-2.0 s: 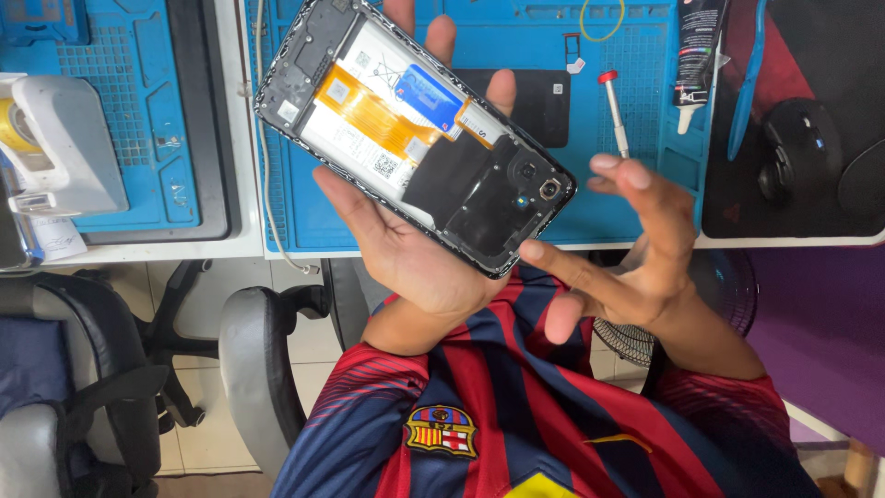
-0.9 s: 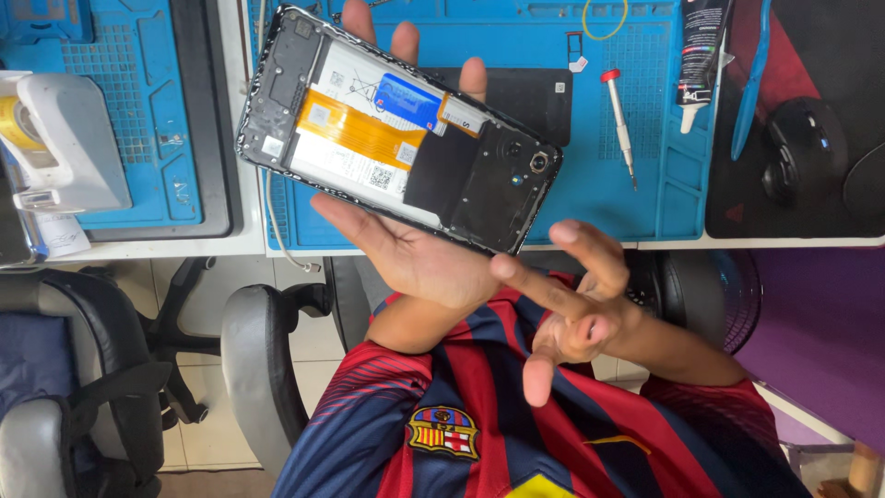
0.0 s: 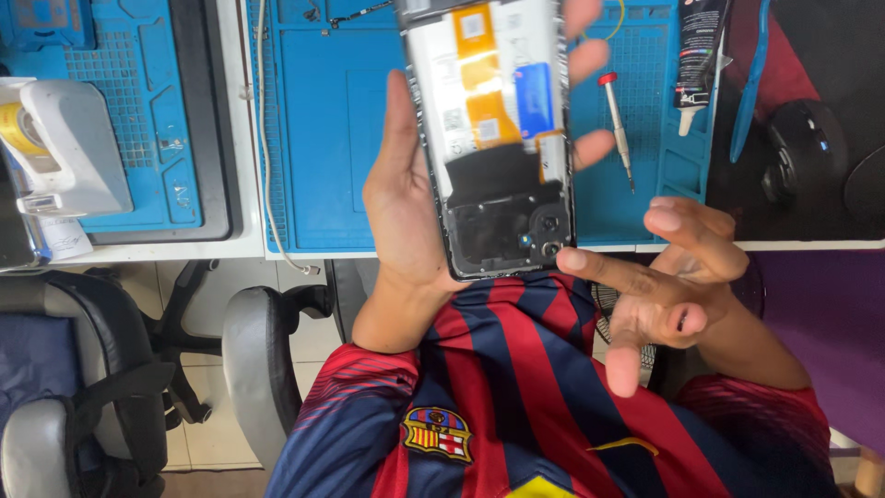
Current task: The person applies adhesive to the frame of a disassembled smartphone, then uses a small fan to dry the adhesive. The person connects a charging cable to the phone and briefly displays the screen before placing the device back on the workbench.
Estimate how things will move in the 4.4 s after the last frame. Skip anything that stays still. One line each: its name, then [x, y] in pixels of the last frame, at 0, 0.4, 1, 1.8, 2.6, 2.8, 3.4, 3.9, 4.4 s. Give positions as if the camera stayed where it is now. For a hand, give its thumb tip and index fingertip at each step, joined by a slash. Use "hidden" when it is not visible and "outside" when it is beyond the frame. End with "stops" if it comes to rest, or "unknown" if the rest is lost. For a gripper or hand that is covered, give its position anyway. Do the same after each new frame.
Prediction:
opened smartphone with exposed battery: [494, 118] [540, 128] [502, 101] [486, 129] [503, 173] [492, 163] [503, 161] [468, 139] [435, 179]
left hand: [384, 64]/outside [446, 56]/[605, 32] [397, 68]/outside [320, 183]/[410, 4] [322, 194]/[474, 74] [353, 224]/[477, 85] [385, 231]/[491, 134] [398, 221]/[466, 168] [396, 255]/[383, 138]
right hand: [609, 388]/[690, 305] [622, 371]/[704, 282] [633, 384]/[732, 297] [570, 317]/[707, 219] [615, 200]/[754, 38] [590, 239]/[716, 102] [566, 300]/[675, 189] [509, 351]/[611, 221] [472, 276]/[608, 148]

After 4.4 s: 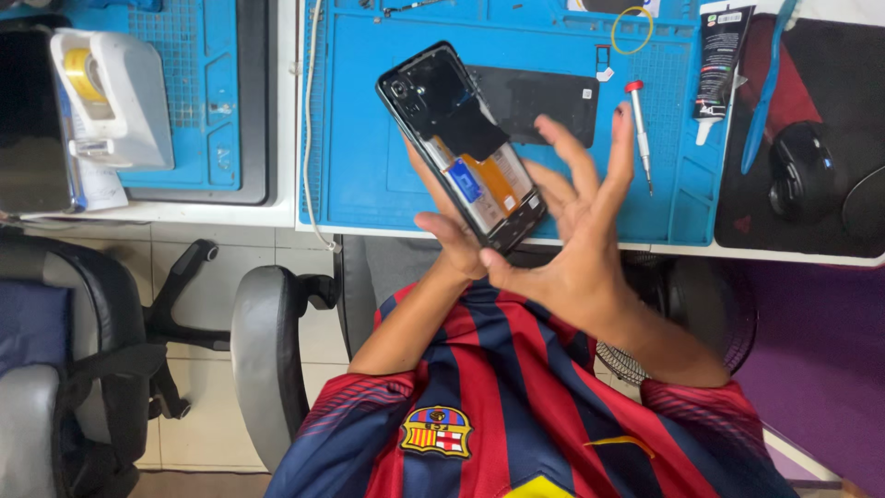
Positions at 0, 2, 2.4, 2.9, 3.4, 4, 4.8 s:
opened smartphone with exposed battery: [463, 149] [509, 171] stops
small square fan with green side: hidden [464, 9] [495, 110] [508, 127] [516, 130] [519, 103] [459, 87]
left hand: [416, 224]/[408, 120] [451, 63]/outside [484, 148]/[507, 72] [493, 166]/[521, 87] [499, 174]/[526, 86] [483, 187]/[482, 14] [437, 200]/[421, 63]
right hand: [485, 254]/[625, 130] [576, 75]/[594, 71] [580, 70]/[599, 67] [587, 71]/[595, 73] [581, 96]/[598, 40] [515, 171]/outside [456, 155]/outside

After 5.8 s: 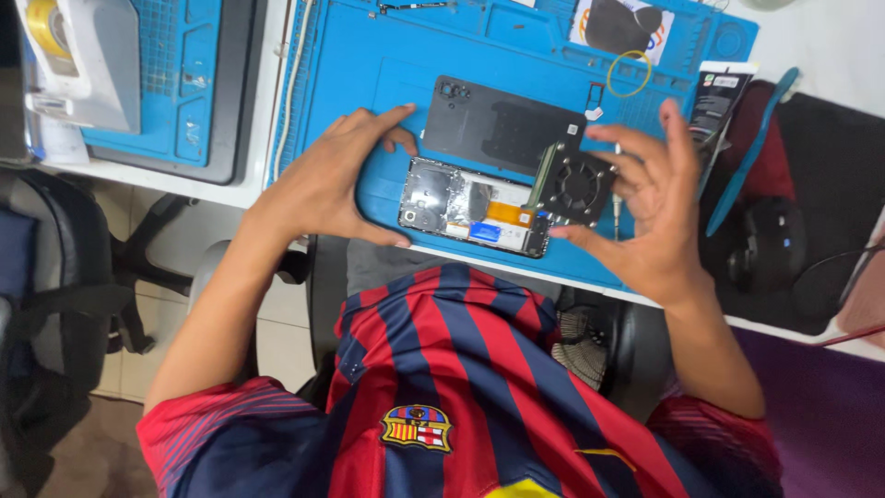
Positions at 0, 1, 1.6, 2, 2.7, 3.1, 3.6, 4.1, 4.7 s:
small square fan with green side: [574, 185] [496, 170] [557, 177] [432, 168] [469, 145] [579, 160] [538, 216] [509, 171] [515, 150]
left hand: [402, 246]/[411, 106] [398, 238]/[411, 109] [401, 231]/[419, 111] [390, 238]/[420, 116] [397, 238]/[417, 110] [397, 239]/[419, 111] [396, 240]/[424, 120] [432, 213]/[444, 187] [367, 117]/[360, 109]
right hand: [553, 233]/[668, 109] [467, 224]/[613, 118] [529, 221]/[675, 133] [436, 224]/[522, 75] [458, 205]/[569, 51] [559, 209]/[704, 113] [529, 262]/[637, 140] [492, 232]/[626, 95] [494, 210]/[645, 82]

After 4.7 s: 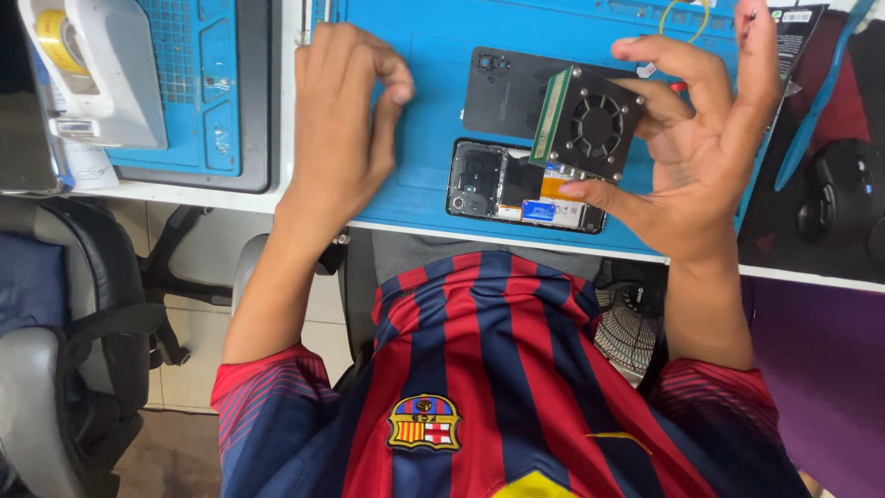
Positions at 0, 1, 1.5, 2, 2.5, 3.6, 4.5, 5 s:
small square fan with green side: [589, 122] [603, 125] [610, 125] [606, 124] [607, 123] [476, 137] [640, 153] [518, 178]
left hand: [414, 101]/[408, 95] [480, 135]/[485, 117] [511, 156]/[513, 118] [513, 195]/[515, 129] [518, 135]/[509, 119] [437, 225]/[448, 123] [442, 216]/[466, 100] [441, 216]/[465, 102]
right hand: [559, 188]/[760, 29] [567, 189]/[777, 37] [571, 187]/[789, 39] [569, 185]/[782, 29] [568, 185]/[784, 37] [463, 204]/[554, 10] [610, 205]/[772, 67] [513, 238]/[601, 75]

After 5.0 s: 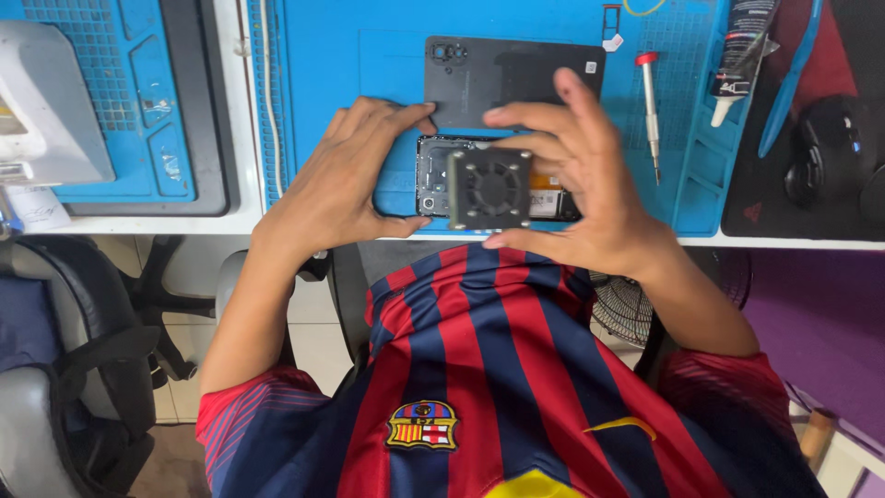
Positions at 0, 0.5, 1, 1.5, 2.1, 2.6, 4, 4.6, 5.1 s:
small square fan with green side: [489, 190] [433, 163] [439, 184] [462, 162] [614, 172] [476, 204] [443, 195] [473, 165] [615, 163]
right hand: [494, 246]/[563, 77] [435, 227]/[497, 42] [449, 237]/[501, 64] [461, 225]/[525, 59] [593, 222]/[741, 88] [480, 259]/[540, 104] [446, 251]/[494, 103] [471, 222]/[545, 71] [587, 207]/[738, 90]

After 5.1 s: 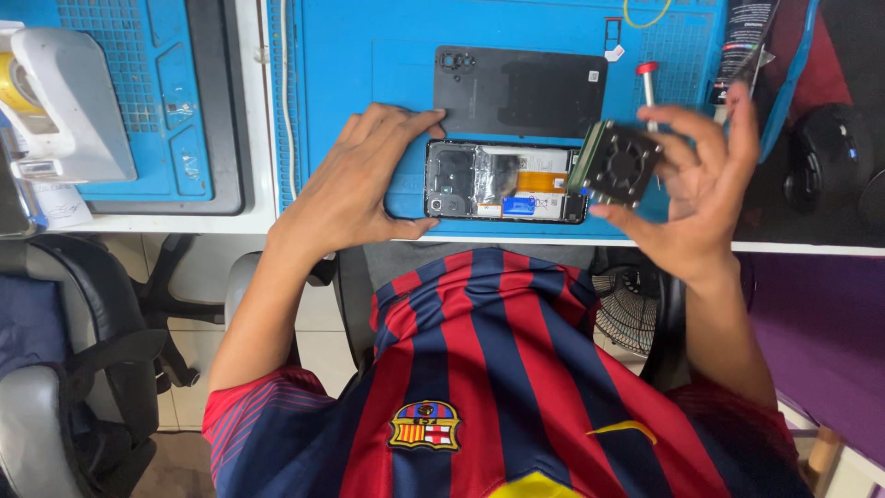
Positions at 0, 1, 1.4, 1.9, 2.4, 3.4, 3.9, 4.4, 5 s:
opened smartphone with exposed battery: [506, 181] [506, 181] [506, 181] [506, 181] [506, 181] [506, 181] [506, 181] [506, 181] [540, 168]
small square fan with green side: [618, 165] [463, 156] [474, 133] [466, 165] [485, 178] [519, 191] [487, 160] [515, 152] [655, 151]
left hand: [429, 226]/[441, 110] [430, 227]/[430, 98] [431, 229]/[429, 95] [430, 229]/[430, 96] [429, 226]/[434, 97] [428, 227]/[436, 98] [432, 230]/[435, 101] [426, 236]/[431, 103] [520, 237]/[477, 84]
right hand: [591, 208]/[736, 93] [451, 214]/[532, 60] [458, 202]/[550, 42] [457, 225]/[539, 72] [480, 238]/[570, 91] [510, 247]/[608, 113] [483, 219]/[588, 49] [498, 214]/[640, 57] [609, 230]/outside

